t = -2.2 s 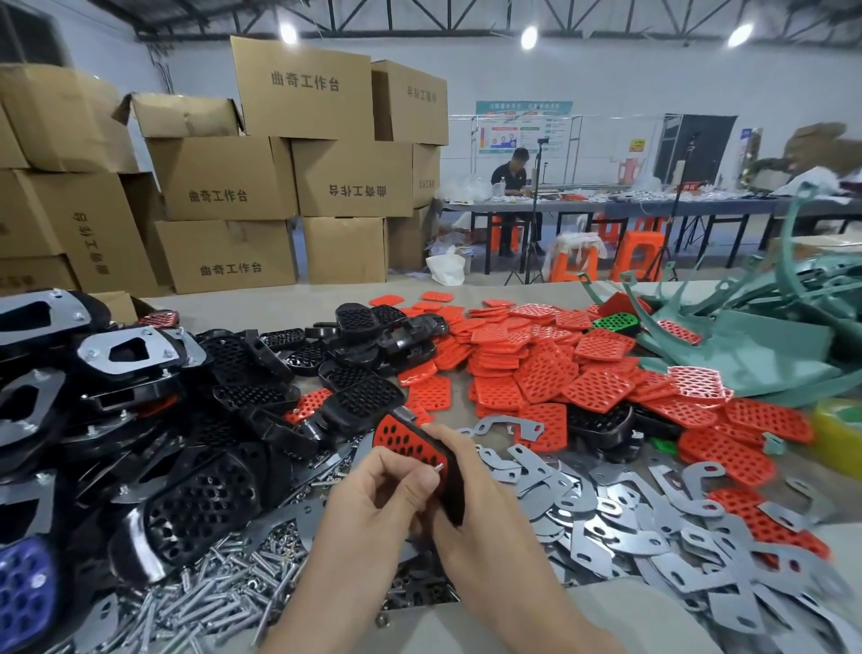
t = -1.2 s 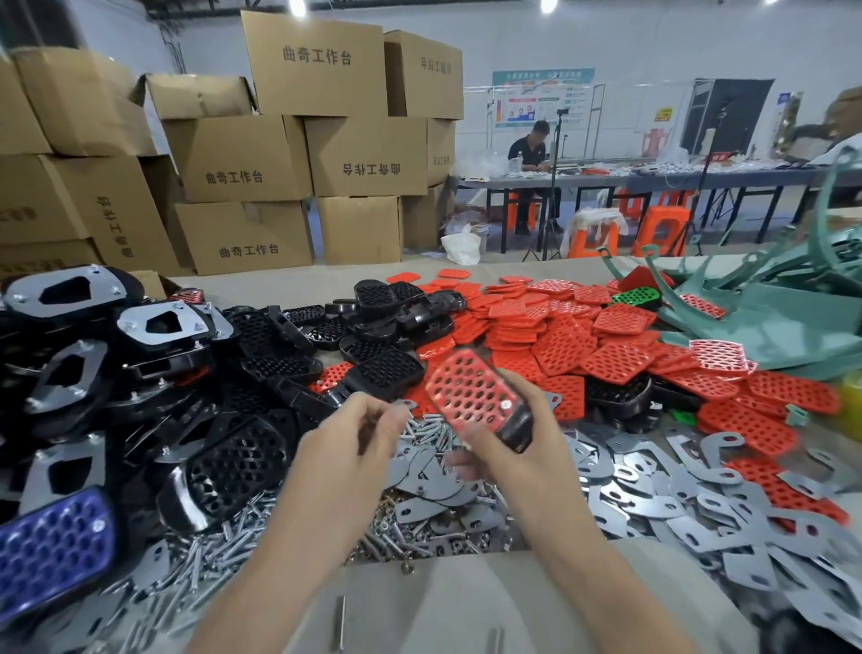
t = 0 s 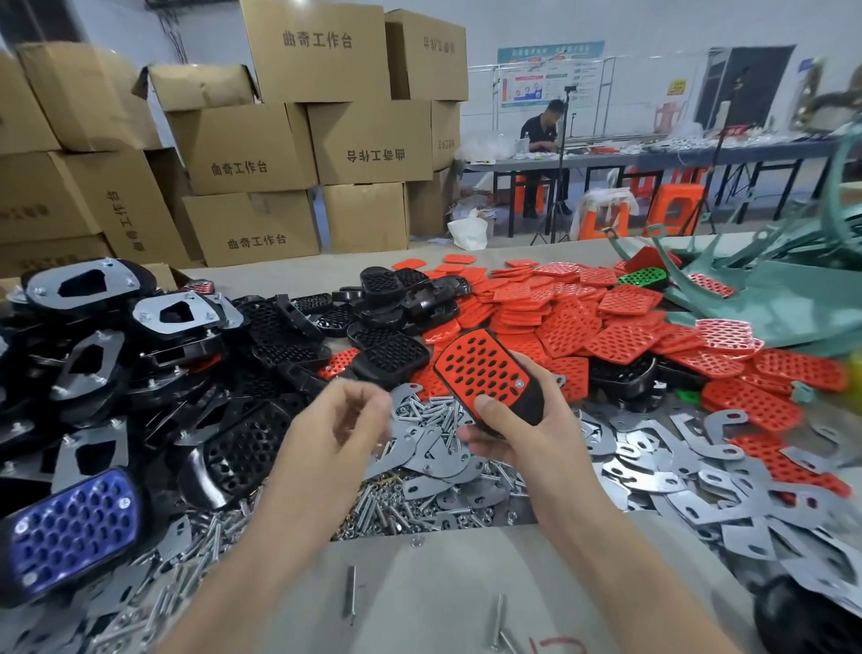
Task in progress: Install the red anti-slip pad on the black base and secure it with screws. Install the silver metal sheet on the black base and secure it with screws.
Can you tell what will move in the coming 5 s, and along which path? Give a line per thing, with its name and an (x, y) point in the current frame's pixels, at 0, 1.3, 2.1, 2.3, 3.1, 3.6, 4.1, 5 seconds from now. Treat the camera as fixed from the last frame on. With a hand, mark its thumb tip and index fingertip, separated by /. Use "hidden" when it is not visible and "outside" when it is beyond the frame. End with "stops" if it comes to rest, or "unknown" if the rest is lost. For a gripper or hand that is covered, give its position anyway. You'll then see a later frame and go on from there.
black base with red anti-slip pad: (488, 382) (462, 395) (449, 404) (440, 410) (474, 428) (495, 412) (497, 416) (532, 404)
left hand: (385, 396)/(393, 404) (404, 380)/(406, 388) (392, 387)/(406, 379) (388, 390)/(406, 365) (399, 394)/(443, 359) (409, 405)/(427, 386) (440, 445)/(436, 436) (443, 455)/(458, 431)
right hand: (474, 399)/(498, 355) (450, 408)/(464, 365) (442, 423)/(449, 380) (434, 433)/(435, 394) (484, 394)/(439, 409) (489, 406)/(469, 362) (488, 404)/(474, 374) (556, 368)/(534, 368)

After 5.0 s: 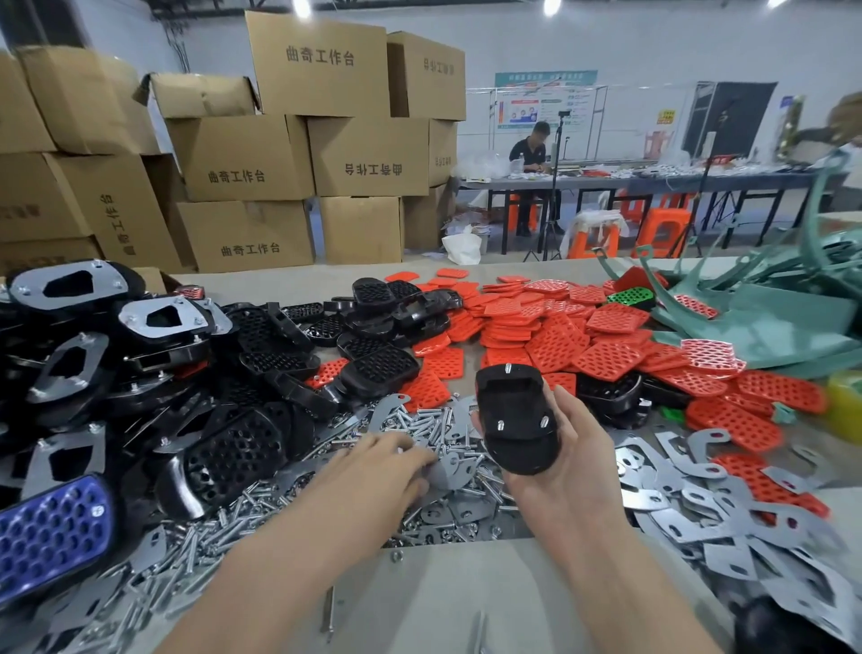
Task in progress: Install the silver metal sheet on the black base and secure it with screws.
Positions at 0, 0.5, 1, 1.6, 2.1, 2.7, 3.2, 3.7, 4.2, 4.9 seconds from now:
black base with red anti-slip pad: (517, 418) (517, 419) (500, 419) (465, 433) (463, 438) (453, 433) (447, 434) (451, 448) stops
L-shaped silver metal sheet: (446, 471) (406, 454) (430, 415) (442, 432) (436, 437) (422, 446) (416, 450) (426, 458) stops
left hand: (428, 469)/(444, 445) (404, 426)/(407, 420) (408, 396)/(426, 401) (429, 409)/(443, 420) (430, 419)/(427, 407) (406, 399)/(410, 445) (408, 399)/(390, 425) (419, 402)/(415, 435) (416, 407)/(402, 436) (401, 395)/(420, 424)
right hand: (542, 383)/(521, 382) (538, 386)/(515, 379) (526, 382)/(497, 372) (474, 402)/(454, 375) (442, 439)/(449, 381) (435, 437)/(440, 371) (435, 446)/(430, 381) (441, 437)/(440, 387) (447, 444)/(446, 383) (425, 429)/(442, 376)

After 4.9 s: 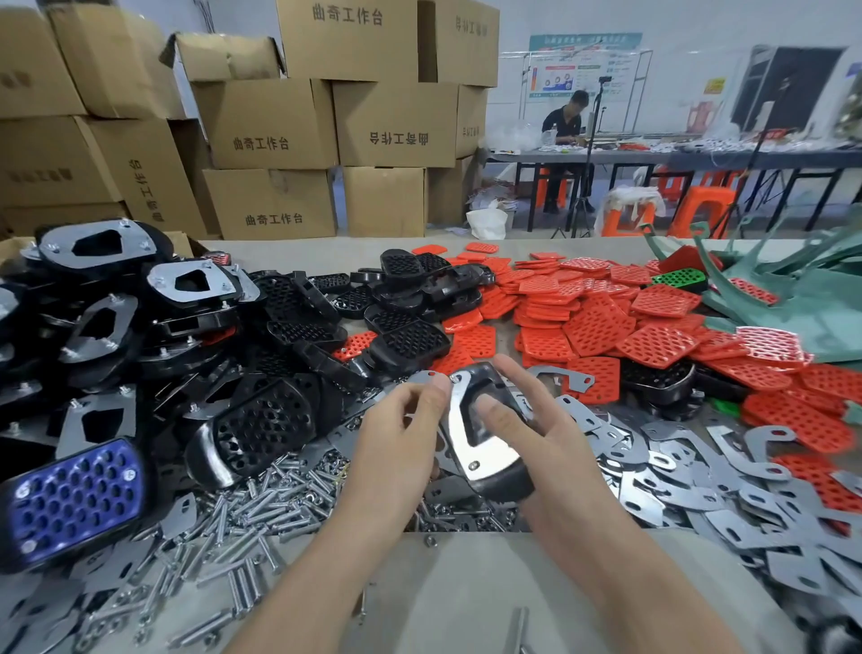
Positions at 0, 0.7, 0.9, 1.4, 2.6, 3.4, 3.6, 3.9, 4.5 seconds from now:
black base with red anti-slip pad: (488, 430) (459, 395) (458, 394) (465, 396) (660, 339) (759, 293) (781, 284) (702, 305) (557, 362)
L-shaped silver metal sheet: (462, 436) (436, 405) (435, 405) (440, 409) (634, 335) (727, 284) (748, 275) (672, 297) (533, 361)
left hand: (441, 372)/(459, 403) (410, 359)/(438, 381) (415, 363)/(446, 377) (419, 360)/(443, 373) (554, 428)/(546, 406) (657, 456)/(650, 461) (652, 451)/(676, 437) (562, 372)/(581, 359) (399, 348)/(402, 315)
right hand: (468, 411)/(484, 354) (464, 418)/(450, 403) (465, 416)/(457, 408) (463, 407)/(477, 405) (639, 355)/(647, 341) (728, 323)/(745, 293) (747, 316)/(766, 286) (688, 327)/(697, 306) (547, 377)/(564, 361)

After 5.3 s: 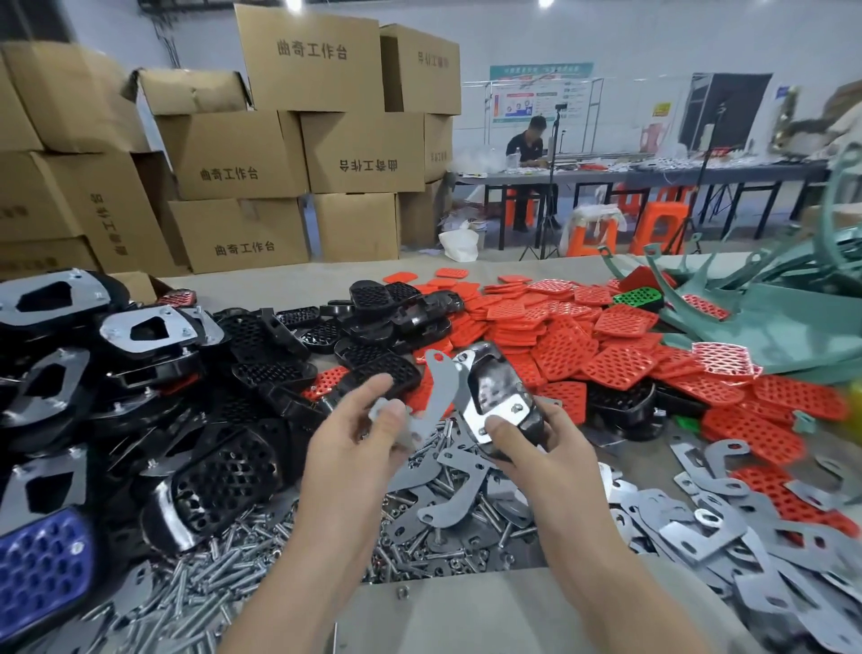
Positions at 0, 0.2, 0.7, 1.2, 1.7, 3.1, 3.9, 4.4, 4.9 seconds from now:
black base with red anti-slip pad: (498, 401) (482, 402) (481, 405) (678, 361) (847, 262) (481, 422) (456, 442) (453, 453) (457, 455)
L-shaped silver metal sheet: (475, 405) (452, 386) (456, 411) (653, 356) (810, 253) (454, 425) hidden hidden hidden
L-shaped silver metal sheet: (431, 402) (458, 424) (410, 399) hidden hidden hidden hidden hidden hidden
L-shaped silver metal sheet: hidden hidden hidden hidden (734, 528) (397, 417) (435, 435) stops
left hand: (395, 401)/(396, 378) (421, 420)/(440, 429) (422, 429)/(421, 411) (502, 440)/(503, 414) (761, 564)/(702, 497) (410, 420)/(431, 415) (413, 418)/(421, 421) (406, 428)/(416, 430) (401, 425)/(407, 425)
right hand: (487, 418)/(497, 402) (482, 425)/(482, 404) (484, 427)/(484, 402) (664, 384)/(667, 364) (824, 294)/(818, 273) (485, 443)/(482, 418) (465, 467)/(451, 436) (473, 460)/(447, 436) (477, 454)/(446, 445)

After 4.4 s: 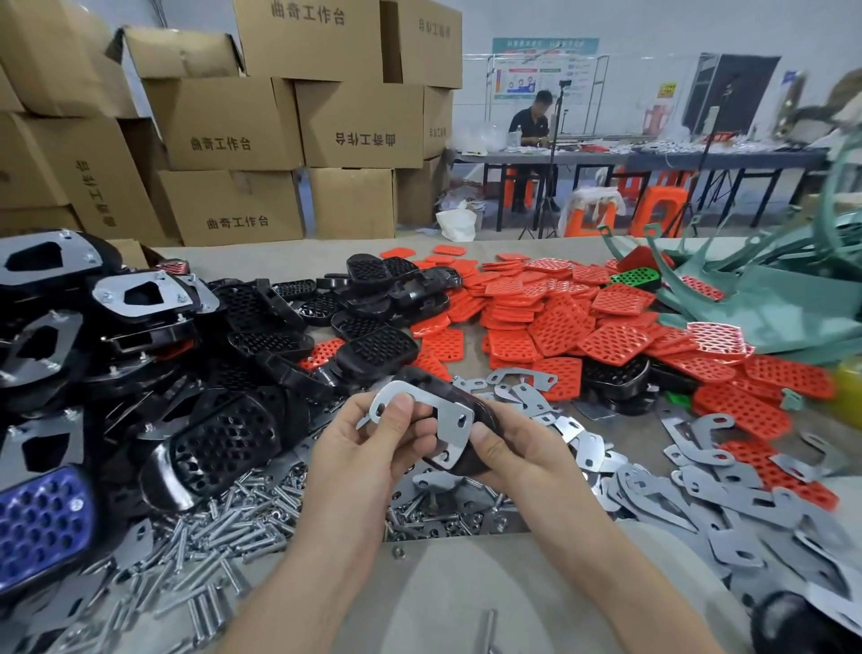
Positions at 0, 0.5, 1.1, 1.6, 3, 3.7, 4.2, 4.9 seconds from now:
black base with red anti-slip pad: (451, 421) (455, 423) (453, 419) (453, 419) (582, 375) (516, 387) (508, 391) (490, 399)
L-shaped silver metal sheet: hidden hidden (427, 435) (427, 434) (561, 376) (492, 390) (485, 394) (444, 381)
L-shaped silver metal sheet: (431, 407) (430, 405) (455, 401) (457, 403) (602, 362) (529, 369) (522, 375) (488, 383)
small silver nut: (397, 552) (397, 552) (397, 552) (397, 552) hidden hidden (367, 587) (482, 410)
left hand: (406, 395)/(415, 397) (401, 392)/(407, 392) (406, 391)/(407, 360) (408, 408)/(415, 378) (500, 468)/(494, 451) outside/(401, 649) (385, 606)/(394, 555) (477, 425)/(486, 423)
right hand: (471, 427)/(446, 405) (476, 422)/(445, 413) (490, 411)/(467, 404) (486, 408)/(457, 404) (586, 383)/(575, 371) (514, 406)/(511, 385) (510, 409)/(507, 390) (485, 418)/(489, 401)

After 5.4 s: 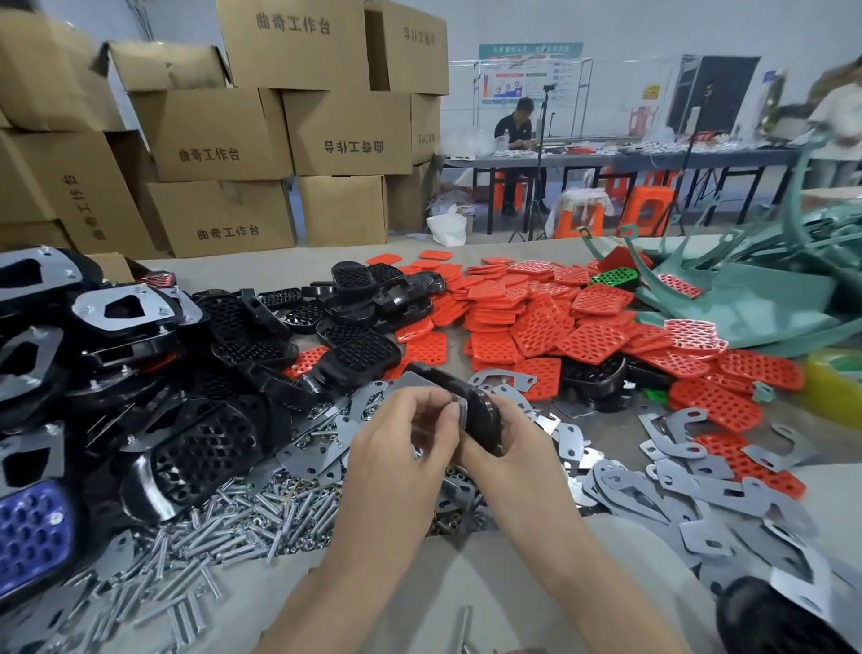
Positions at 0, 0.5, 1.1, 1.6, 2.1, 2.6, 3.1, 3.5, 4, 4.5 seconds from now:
L-shaped silver metal sheet: (434, 388) (437, 382) (434, 383) (432, 380) (426, 380) (445, 399) (426, 390) (425, 391) (447, 412) (448, 410)
left hand: (455, 408)/(457, 409) (455, 397)/(456, 417) (450, 399)/(454, 417) (445, 413)/(463, 403) (437, 421)/(464, 406) (442, 412)/(451, 400) (452, 408)/(448, 421) (445, 408)/(447, 420) (435, 422)/(453, 411) (442, 414)/(445, 407)
right hand: (447, 420)/(446, 410) (447, 417)/(463, 407) (448, 418)/(462, 419) (451, 425)/(459, 410) (445, 425)/(457, 417) stops

